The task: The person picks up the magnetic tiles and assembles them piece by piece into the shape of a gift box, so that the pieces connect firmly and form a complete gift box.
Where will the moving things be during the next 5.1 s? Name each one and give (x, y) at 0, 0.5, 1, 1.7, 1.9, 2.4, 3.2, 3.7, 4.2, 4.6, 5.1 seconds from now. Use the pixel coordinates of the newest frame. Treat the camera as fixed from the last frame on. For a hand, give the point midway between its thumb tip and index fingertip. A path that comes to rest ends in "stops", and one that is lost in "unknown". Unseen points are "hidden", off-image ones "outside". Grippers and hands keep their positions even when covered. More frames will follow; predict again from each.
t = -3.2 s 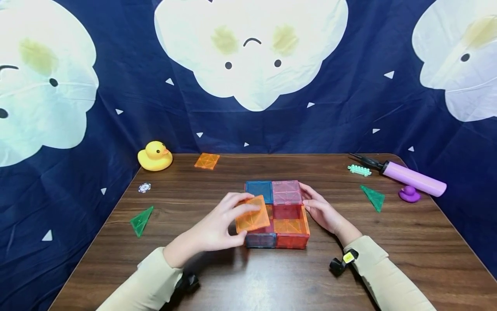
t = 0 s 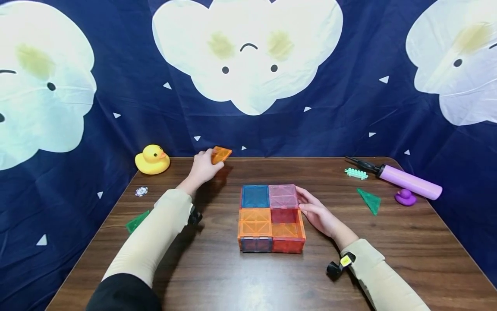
orange square magnetic tile: (255, 222) (255, 222) (255, 222) (255, 222) (255, 222) (255, 222) (245, 205) (241, 194) (247, 192) stops
orange square magnetic tile: (220, 155) (258, 170) (283, 204) (289, 223) (290, 222) (289, 222) (269, 221) (249, 220) stops
multicolored magnetic tile box: (272, 219) (272, 219) (272, 219) (272, 219) (272, 219) (272, 219) (266, 212) stops
left hand: (212, 158) (250, 174) (274, 210) (281, 228) (281, 228) (280, 229) (246, 216) (221, 198) (228, 196) stops
right hand: (290, 197) (290, 196) (290, 196) (290, 196) (290, 196) (290, 195) (295, 206) (300, 226) (313, 212) (362, 193) (371, 198)

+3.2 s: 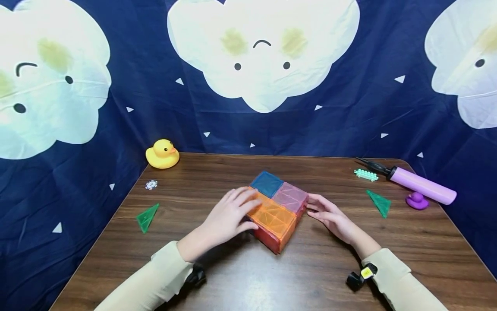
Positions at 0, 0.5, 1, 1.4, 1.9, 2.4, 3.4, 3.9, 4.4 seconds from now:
orange square magnetic tile: (256, 204) (251, 192) (257, 189) stops
orange square magnetic tile: (277, 219) (256, 217) stops
green triangular magnetic tile: (381, 203) (381, 203) (381, 203) (379, 197) (386, 199) (377, 200) (296, 185) (266, 196) (260, 197)
left hand: (254, 214) (229, 195) (237, 193) (237, 193) (238, 193) stops
right hand: (303, 206) (308, 226) (321, 212) (371, 195) (381, 200) (373, 200) (295, 182) (261, 194) (254, 196)

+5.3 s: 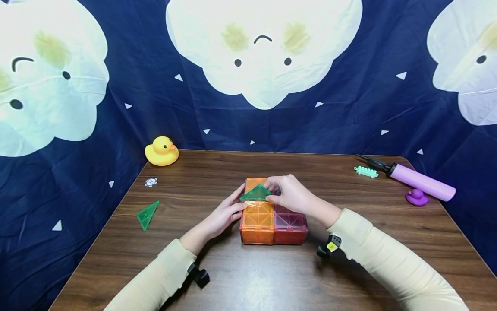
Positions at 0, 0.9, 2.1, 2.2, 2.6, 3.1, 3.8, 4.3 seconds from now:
green triangular magnetic tile: (148, 215) (148, 215) (155, 207) (154, 208) (151, 212) (161, 211) (207, 185) (272, 178)
left hand: (240, 194) (240, 194) (153, 203) unknown
right hand: (258, 196) (259, 198) (287, 190) (287, 188) stops

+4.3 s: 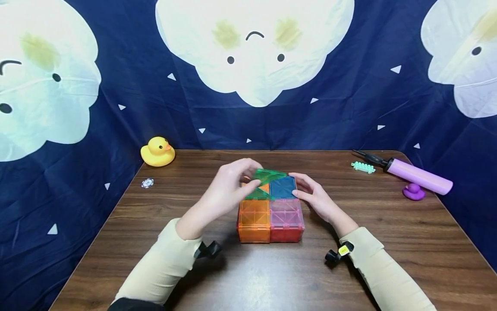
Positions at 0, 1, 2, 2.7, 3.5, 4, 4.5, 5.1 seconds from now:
orange square magnetic tile: (262, 187) (262, 187) (262, 187) (262, 187) (262, 187) (262, 187) (262, 187) (249, 184)
green triangular magnetic tile: (266, 176) (285, 195) stops
left hand: (254, 178) (274, 193) (272, 194) (261, 191) (245, 195) (239, 197) (228, 162) (232, 188)
right hand: (285, 183) (285, 182) (286, 182) (285, 185) (288, 196) (287, 195) (294, 168) (291, 184)

